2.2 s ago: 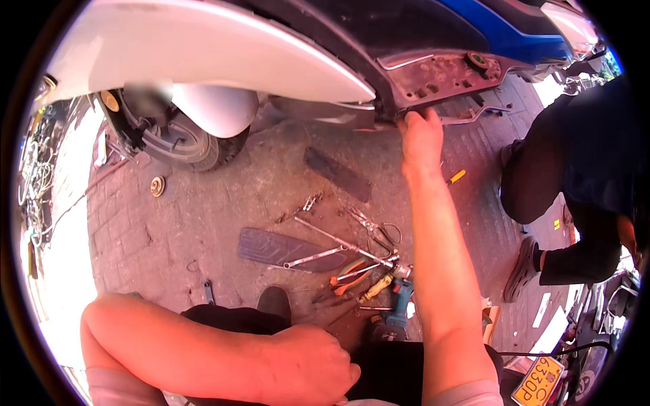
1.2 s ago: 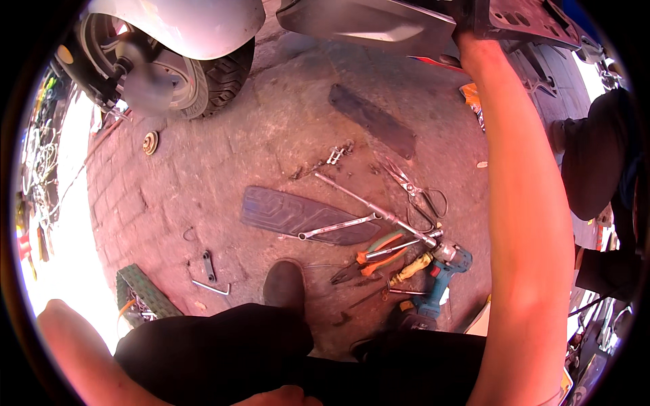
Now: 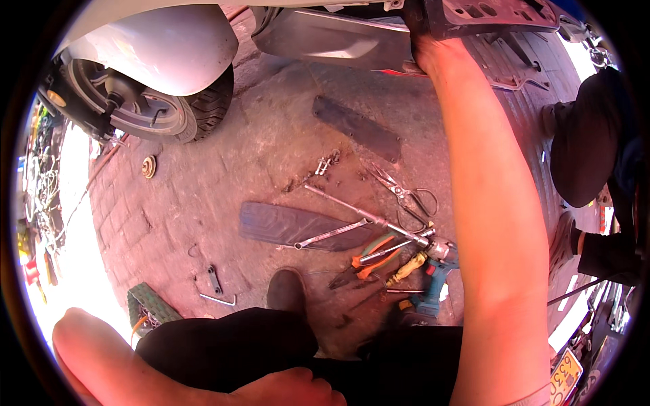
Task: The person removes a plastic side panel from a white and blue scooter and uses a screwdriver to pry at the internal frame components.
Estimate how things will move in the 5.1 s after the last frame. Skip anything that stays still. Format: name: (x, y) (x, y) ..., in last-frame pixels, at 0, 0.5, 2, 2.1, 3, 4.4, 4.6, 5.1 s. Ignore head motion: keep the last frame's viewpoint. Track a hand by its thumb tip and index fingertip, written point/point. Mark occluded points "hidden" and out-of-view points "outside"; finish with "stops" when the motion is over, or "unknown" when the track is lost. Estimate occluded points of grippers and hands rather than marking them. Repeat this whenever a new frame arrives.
grey plastic scooter side panel: (357, 45) (362, 55) (445, 86) (440, 92) hidden (453, 80) (450, 81) (469, 74)
left hand: outside outside outside/(328, 391) outside/(326, 390) outside/(316, 388) outside/(317, 391) outside/(319, 399) outside/(344, 400)
right hand: outside outside (369, 13)/outside (436, 20)/outside unknown

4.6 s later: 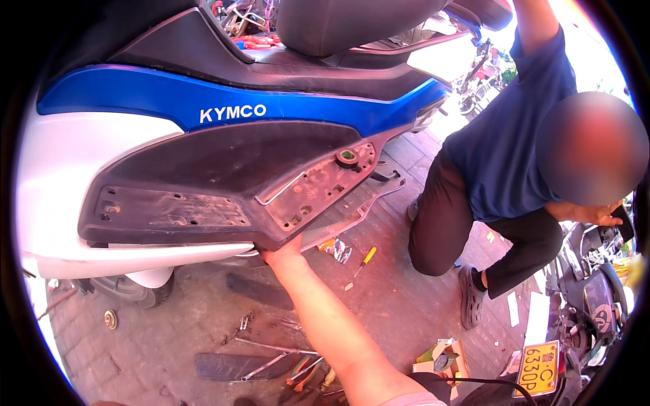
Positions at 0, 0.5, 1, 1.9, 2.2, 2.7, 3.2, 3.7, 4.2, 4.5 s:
grey plastic scooter side panel: (315, 238) (318, 229) (565, 120) stops
right hand: (291, 205)/(270, 191) (279, 253)/(287, 235) (373, 360)/(373, 343) unknown

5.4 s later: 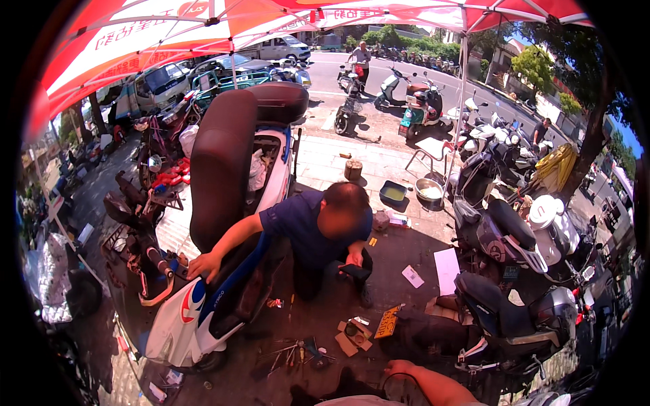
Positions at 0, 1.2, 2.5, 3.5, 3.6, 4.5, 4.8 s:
left hand: outside outside (263, 381)/(263, 385) (149, 252)/(127, 245) (157, 250)/(137, 244) (157, 252)/(141, 248) (160, 246)/(143, 245)
right hand: (383, 371)/(388, 369) (384, 375)/(389, 373) (397, 367)/(401, 366) (414, 384)/(417, 383) (420, 385)/(422, 385) (403, 373)/(407, 371) (405, 368)/(408, 368)

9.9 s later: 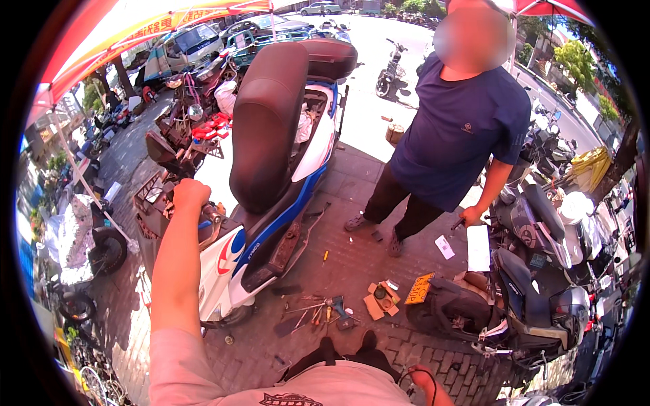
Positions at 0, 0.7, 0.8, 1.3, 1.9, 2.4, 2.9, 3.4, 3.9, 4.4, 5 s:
left hand: (201, 190)/(188, 186) (286, 355)/(285, 361) (286, 354)/(285, 359) (285, 344)/(285, 346) (291, 357)/(291, 363) (303, 386)/(305, 393) (279, 376)/(286, 378) (189, 347)/(196, 336) (269, 393)/(277, 395) (271, 373)/(275, 376) (260, 363)/(263, 368)
right hand: (407, 372)/(408, 372) (403, 338)/(406, 336) (401, 339)/(404, 337) (413, 352)/(415, 349) (434, 367)/(435, 368) (422, 321)/(423, 320) (400, 320)/(401, 313) (378, 249)/(370, 251) (398, 320)/(404, 316) (386, 325)/(391, 321) (395, 309)/(399, 308)

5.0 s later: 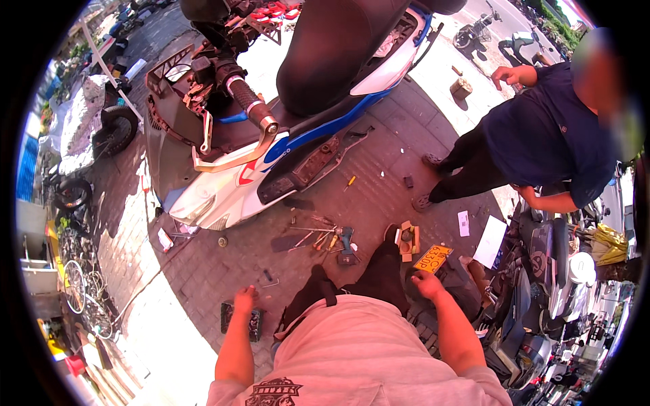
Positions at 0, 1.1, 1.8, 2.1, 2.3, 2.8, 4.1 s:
left hand: (253, 286)/(256, 291) (380, 217)/(371, 229) (423, 213)/(422, 225) (360, 190)/(366, 196) (327, 191)/(333, 190) (302, 182)/(298, 174) (308, 167)/(310, 166)
right hand: (414, 277)/(417, 275) (435, 191)/(438, 190) (464, 157)/(462, 158) (407, 160)/(410, 157) (350, 155)/(357, 153) (318, 163)/(317, 159) (315, 132)/(311, 129)

